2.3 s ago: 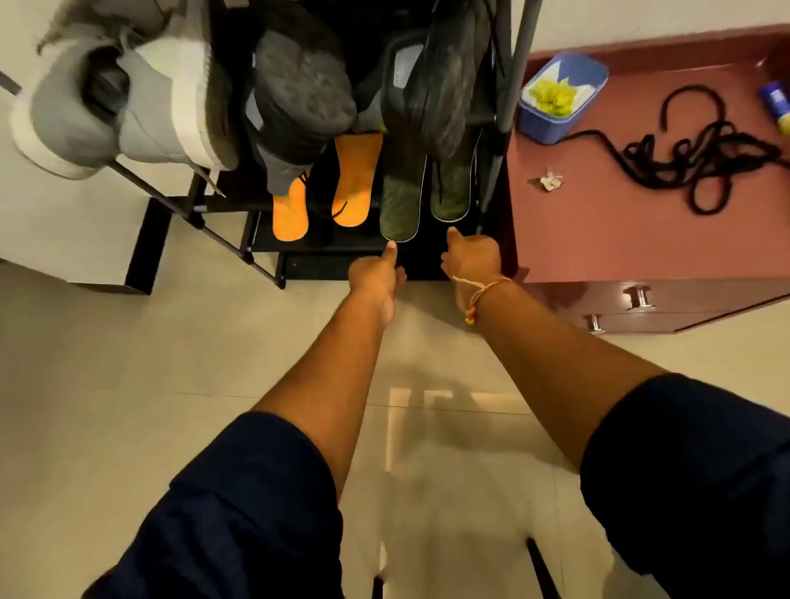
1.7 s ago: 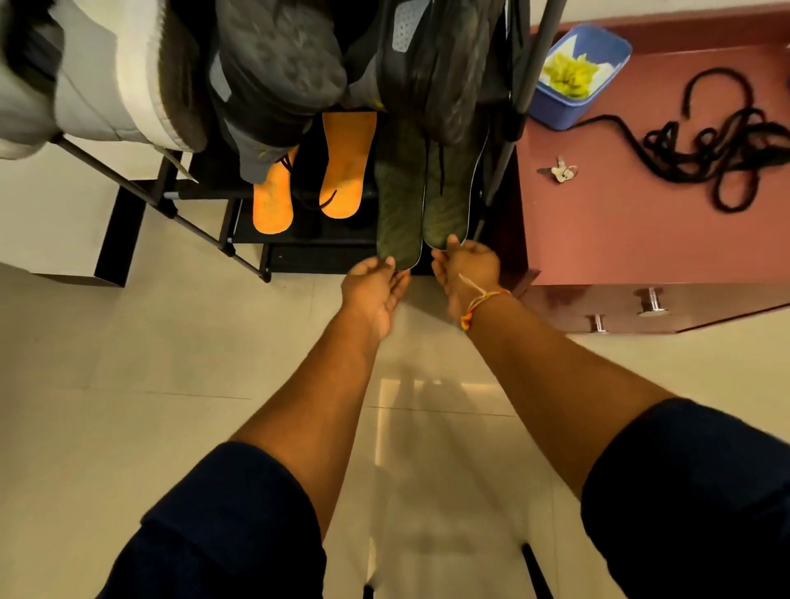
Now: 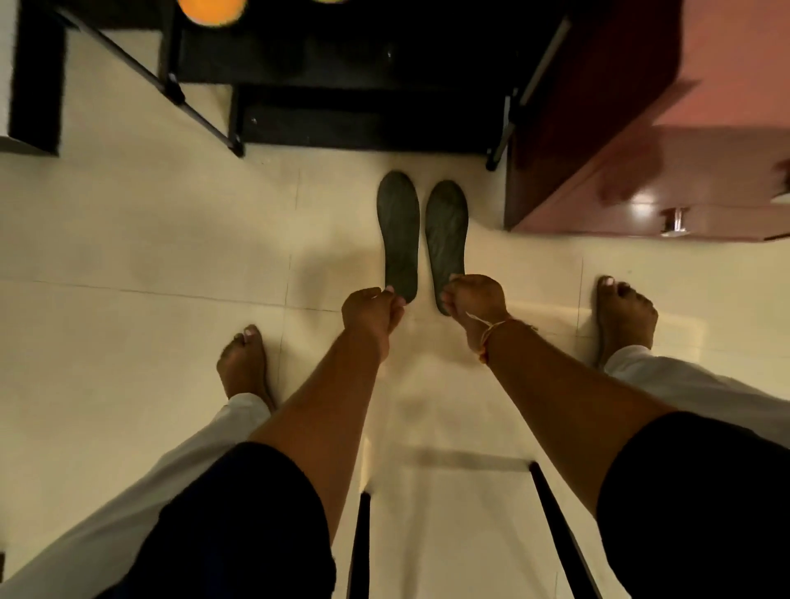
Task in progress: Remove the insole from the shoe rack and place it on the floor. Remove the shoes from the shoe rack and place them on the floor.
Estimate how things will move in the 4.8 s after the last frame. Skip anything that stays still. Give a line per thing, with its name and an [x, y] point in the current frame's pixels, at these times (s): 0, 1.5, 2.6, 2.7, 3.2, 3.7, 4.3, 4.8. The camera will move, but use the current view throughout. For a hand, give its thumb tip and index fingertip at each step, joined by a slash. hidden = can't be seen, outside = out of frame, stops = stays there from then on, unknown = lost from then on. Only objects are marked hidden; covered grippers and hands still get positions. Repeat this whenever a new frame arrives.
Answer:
orange insole: [212, 10] [312, 240] [293, 248] [297, 255] stops
orange insole: hidden [343, 186] [352, 249] stops
left hand: [395, 295]/[392, 292] [303, 320]/[307, 319] [314, 304]/[314, 304] [302, 281]/[307, 287] outside outside unknown
right hand: [446, 287]/[445, 282] [366, 291]/[368, 287] [363, 284]/[364, 275] [360, 259]/[357, 250] outside unknown

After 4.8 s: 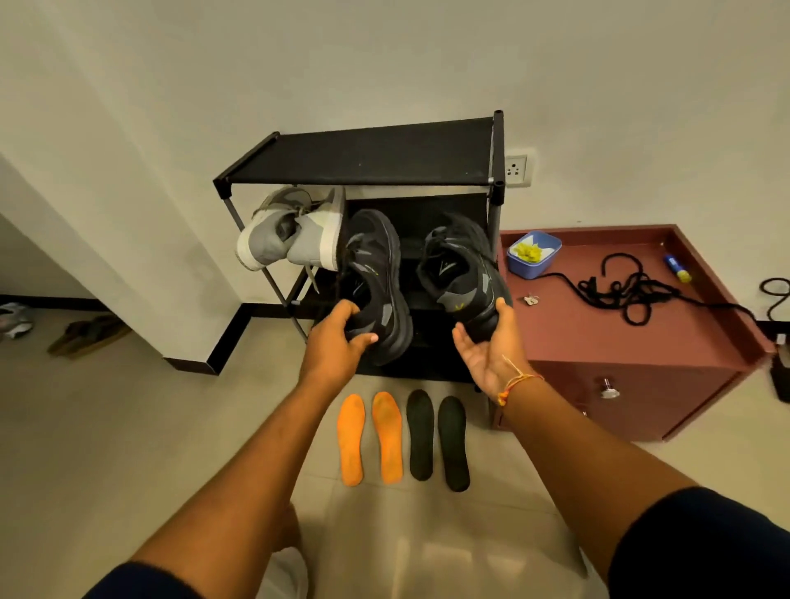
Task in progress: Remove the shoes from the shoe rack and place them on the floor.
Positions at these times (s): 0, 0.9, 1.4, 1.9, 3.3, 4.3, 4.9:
black sneaker: [375, 284] [428, 467] [458, 495] [458, 491] [451, 504] stops
black sneaker: [464, 274] [475, 481] [498, 530] [496, 528] [496, 541] stops
grey and white sneaker: [270, 230] hidden hidden hidden [267, 225] [323, 418] [339, 520]
grey and white sneaker: [320, 231] hidden hidden hidden [323, 229] [398, 394] [393, 534]
left hand: [374, 336]/[364, 324] [431, 508]/[433, 497] [446, 522]/[445, 518] [441, 530]/[439, 533] [287, 234]/[240, 243] [328, 445]/[339, 444] [339, 550]/[349, 548]
right hand: [494, 298]/[474, 305] [489, 507]/[461, 510] [488, 569]/[477, 568] [477, 525]/[473, 534] [314, 243]/[335, 243] [411, 428]/[401, 432] [400, 528]/[394, 537]

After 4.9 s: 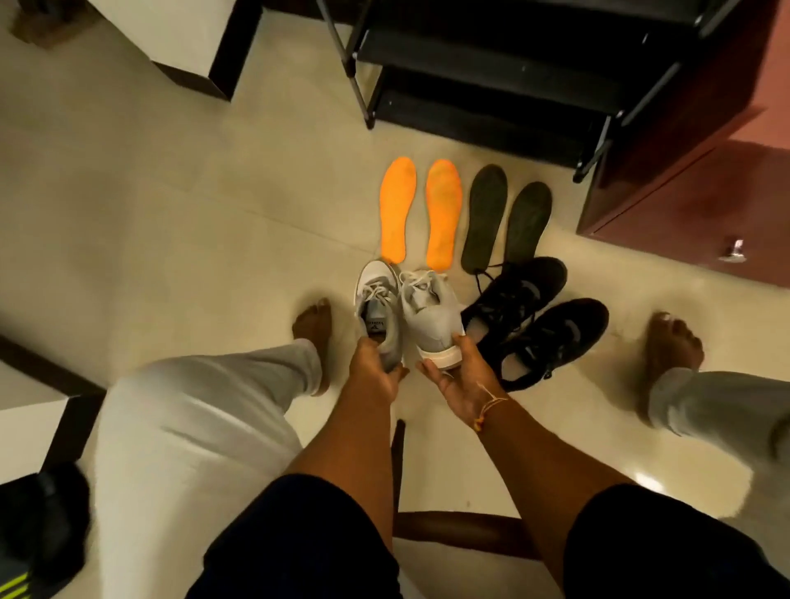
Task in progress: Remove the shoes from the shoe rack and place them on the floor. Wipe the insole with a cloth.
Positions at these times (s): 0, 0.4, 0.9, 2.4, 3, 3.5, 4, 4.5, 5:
grey and white sneaker: [431, 316] [422, 336] [418, 317] [426, 337] stops
yellow cloth: outside outside outside outside outside outside outside outside [579, 297]
left hand: [376, 337]/[387, 334] [380, 354]/[392, 348] [388, 351]/[392, 353] outside [726, 8]/outside [677, 30]/[663, 7] [684, 32]/[665, 15] outside [561, 292]/[564, 226]
right hand: [449, 334]/[439, 337] [435, 366]/[429, 368] [430, 358]/[421, 361] outside outside outside outside outside [600, 308]/[568, 271]

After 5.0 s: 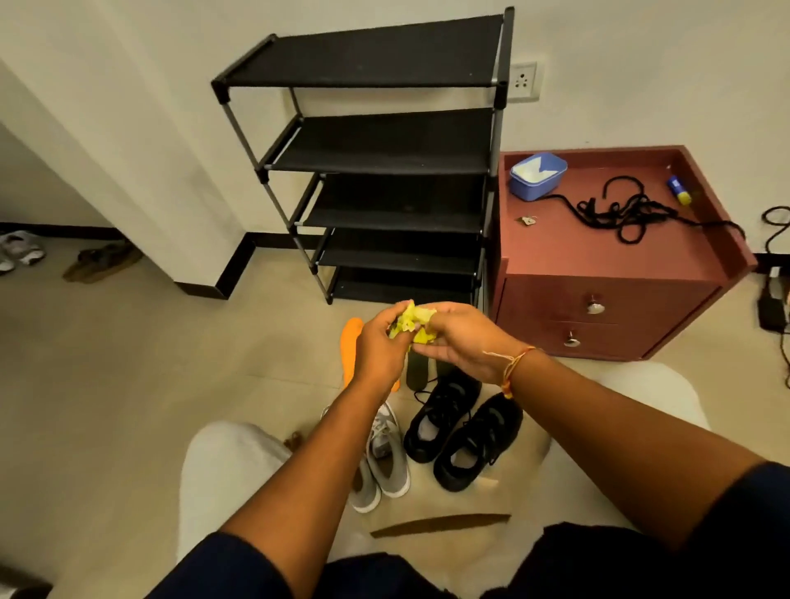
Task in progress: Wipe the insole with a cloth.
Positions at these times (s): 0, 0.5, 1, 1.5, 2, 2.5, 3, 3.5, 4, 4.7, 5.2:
dark green insole: [417, 368] [417, 368] [417, 368] [417, 368] [418, 339] [414, 322] [378, 257] [363, 246] [354, 234] [359, 238] [360, 239]
yellow cloth: [413, 322] [410, 336] [430, 344] [443, 340] [443, 357] [437, 336] [410, 295] [389, 281] [382, 282] [394, 270] [394, 262]
left hand: [413, 328]/[409, 303] [403, 328]/[415, 325] [428, 344]/[432, 341] [416, 368]/[404, 374] [419, 378]/[404, 376] [414, 358]/[409, 359] [404, 308]/[408, 293] [359, 265]/[396, 266] [348, 256]/[386, 260] [355, 262]/[390, 263] [359, 259]/[390, 257]
right hand: [421, 324]/[408, 314] [412, 336]/[416, 330] [424, 345]/[419, 337] [436, 336]/[441, 338] [440, 355]/[442, 353] [433, 335]/[434, 332] [413, 303]/[402, 289] [394, 282]/[383, 264] [385, 285]/[376, 277] [396, 269]/[389, 266] [390, 270]/[383, 253]

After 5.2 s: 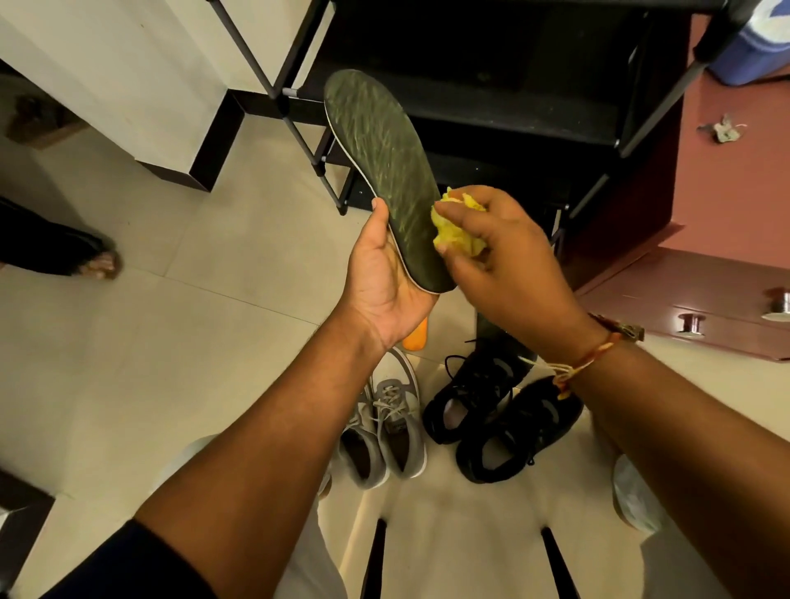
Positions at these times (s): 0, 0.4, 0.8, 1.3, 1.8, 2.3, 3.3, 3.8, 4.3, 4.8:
dark green insole: [394, 178] [382, 183] [444, 177] [452, 177] [380, 173] [386, 166] [455, 210] [390, 178] [441, 181] [461, 202]
yellow cloth: [458, 224] [405, 286] [457, 222] [444, 224] [400, 290] [411, 279] [465, 215] [404, 280] [451, 225] [474, 207]
left hand: [387, 204]/[448, 205] [376, 202]/[435, 214] [419, 218]/[472, 223] [428, 216]/[479, 230] [351, 183]/[432, 218] [359, 186]/[435, 213] [431, 226]/[481, 233] [365, 186]/[446, 227] [393, 199]/[460, 218] [418, 220]/[492, 236]
right hand: [448, 244]/[438, 202] [424, 300]/[399, 280] [467, 226]/[458, 219] [454, 235]/[440, 220] [410, 305]/[393, 288] [425, 292]/[405, 276] [468, 220]/[459, 184] [408, 295]/[397, 274] [463, 241]/[452, 228] [484, 218]/[476, 206]

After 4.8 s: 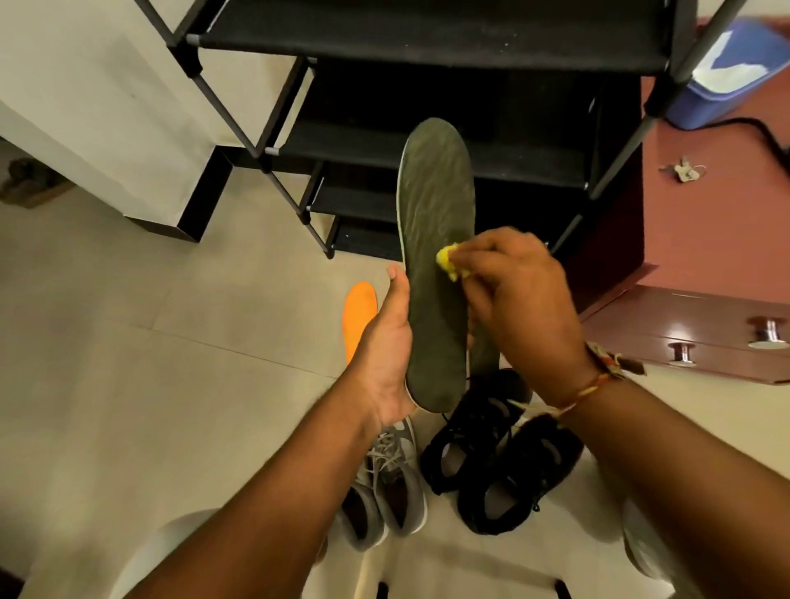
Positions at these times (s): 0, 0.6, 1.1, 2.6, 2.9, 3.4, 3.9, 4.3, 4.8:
dark green insole: [433, 263] [453, 281] [444, 296] [451, 347] [446, 356] [435, 349] [439, 357] [437, 358] [430, 339]
yellow cloth: [449, 261] [486, 241] [452, 265] [483, 235] [468, 255] [423, 271] [443, 252] [416, 265] [447, 259]
left hand: [396, 275]/[469, 288] [417, 278]/[479, 307] [422, 285]/[470, 291] [429, 280]/[502, 302] [402, 274]/[481, 291] [398, 265]/[464, 280] [433, 279]/[484, 314] [419, 272]/[479, 291] [397, 262]/[454, 276]
right hand: [460, 271]/[451, 259] [490, 247]/[487, 232] [458, 273]/[451, 252] [490, 242]/[485, 230] [467, 254]/[458, 231] [440, 280]/[425, 267] [457, 257]/[445, 245] [431, 276]/[420, 264] [456, 269]/[447, 255]

